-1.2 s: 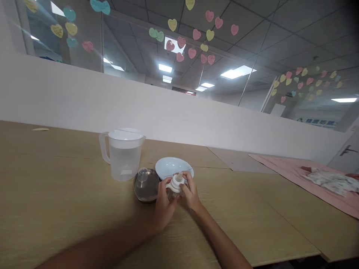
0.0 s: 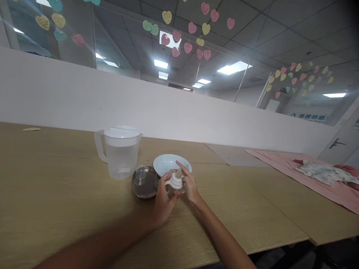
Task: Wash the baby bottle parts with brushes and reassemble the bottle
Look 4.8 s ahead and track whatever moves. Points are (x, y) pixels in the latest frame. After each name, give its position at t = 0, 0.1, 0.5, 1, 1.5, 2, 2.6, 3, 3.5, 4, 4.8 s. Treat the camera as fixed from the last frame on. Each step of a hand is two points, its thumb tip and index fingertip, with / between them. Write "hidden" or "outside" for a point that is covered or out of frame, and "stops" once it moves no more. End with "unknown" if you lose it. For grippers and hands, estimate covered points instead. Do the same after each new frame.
clear plastic bottle cap: (141, 175) (141, 175) (141, 175) (141, 175) (141, 175) (141, 175) (141, 175) (142, 171) (152, 165) (179, 171) (178, 174)
left hand: (180, 191)/(171, 175) (180, 191)/(171, 175) (178, 190)/(169, 175) (178, 191)/(170, 174) (179, 190)/(171, 174) (178, 192)/(172, 174) (178, 192)/(171, 175) (150, 170)/(153, 159) (158, 165)/(165, 151) (180, 179)/(182, 161) (180, 181)/(180, 166)

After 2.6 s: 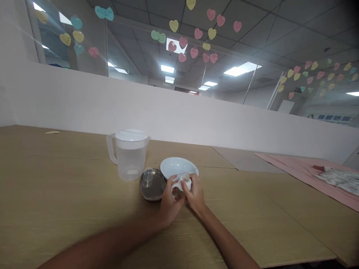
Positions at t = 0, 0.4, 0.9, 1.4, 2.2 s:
clear plastic bottle cap: (148, 176) (150, 173) (160, 167) (186, 174) (185, 177)
left hand: (185, 196)/(178, 178) (158, 172)/(160, 162) (166, 167)/(172, 153) (187, 183)/(189, 164) (187, 184)/(187, 169)
right hand: (182, 182)/(185, 180) (180, 184)/(184, 179) (180, 184)/(184, 178) (180, 184)/(190, 167) (180, 185)/(186, 169)

